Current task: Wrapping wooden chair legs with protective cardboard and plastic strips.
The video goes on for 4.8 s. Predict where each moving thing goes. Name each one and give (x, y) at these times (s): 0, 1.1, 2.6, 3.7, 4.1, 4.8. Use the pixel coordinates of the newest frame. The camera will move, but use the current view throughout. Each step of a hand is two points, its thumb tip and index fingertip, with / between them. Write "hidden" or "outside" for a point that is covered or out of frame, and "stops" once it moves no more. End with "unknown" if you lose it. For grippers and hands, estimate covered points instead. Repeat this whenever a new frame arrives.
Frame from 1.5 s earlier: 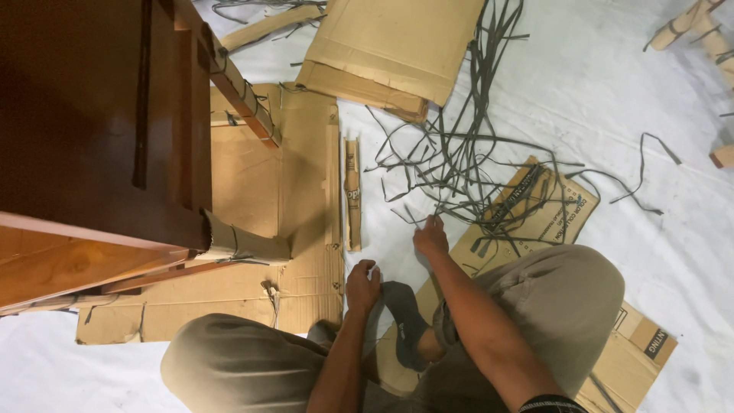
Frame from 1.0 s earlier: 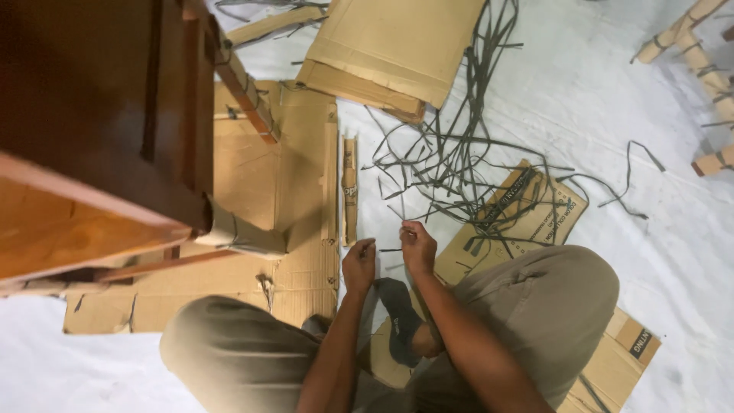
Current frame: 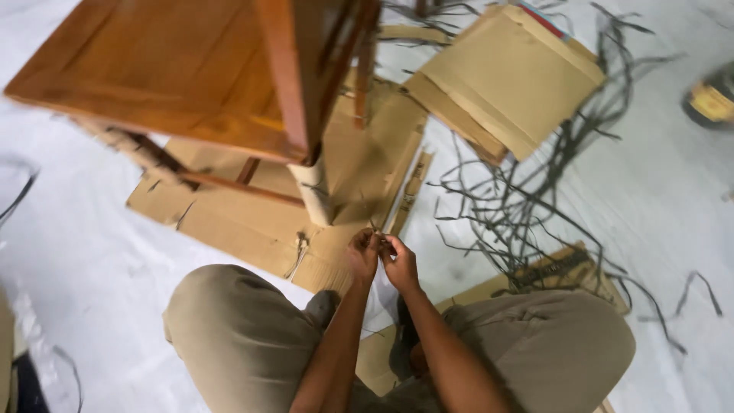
short black plastic strip: (374, 227) hidden (324, 212) (326, 222) (325, 226) (318, 216)
left hand: (376, 231)/(377, 234) (285, 184)/(284, 160) (309, 211)/(312, 213) (325, 221)/(324, 223) (326, 223)/(325, 223) (320, 226)/(321, 222)
right hand: (379, 249)/(379, 239) (330, 174)/(324, 171) (340, 210)/(342, 205) (331, 229)/(329, 227) (342, 231)/(337, 222) (323, 211)/(325, 209)

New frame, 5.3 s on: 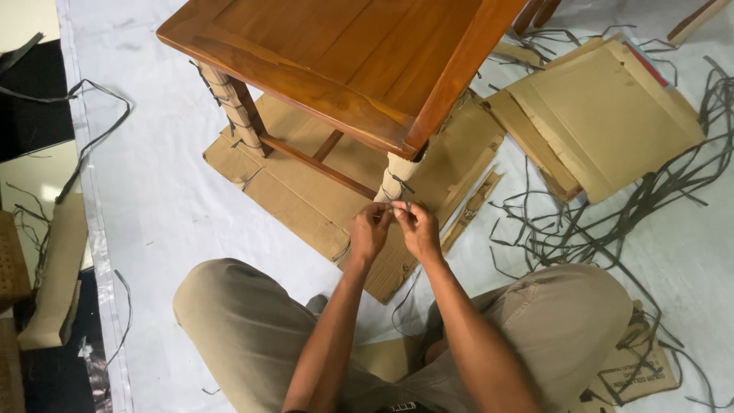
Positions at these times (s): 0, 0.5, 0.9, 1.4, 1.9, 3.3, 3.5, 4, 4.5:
left hand: (390, 215)/(390, 211) (392, 213)/(394, 210) (393, 209)/(391, 214) (391, 210)/(389, 216) (377, 203)/(386, 207) (387, 214)/(384, 213) (385, 214)/(381, 213) (379, 207)/(377, 206) (379, 205)/(377, 202)
right hand: (395, 212)/(392, 205) (407, 219)/(398, 208) (405, 215)/(393, 204) (400, 211)/(393, 205) (393, 212)/(396, 211) (403, 212)/(404, 208) (408, 207)/(411, 202) (423, 198)/(425, 196) (428, 197)/(432, 197)

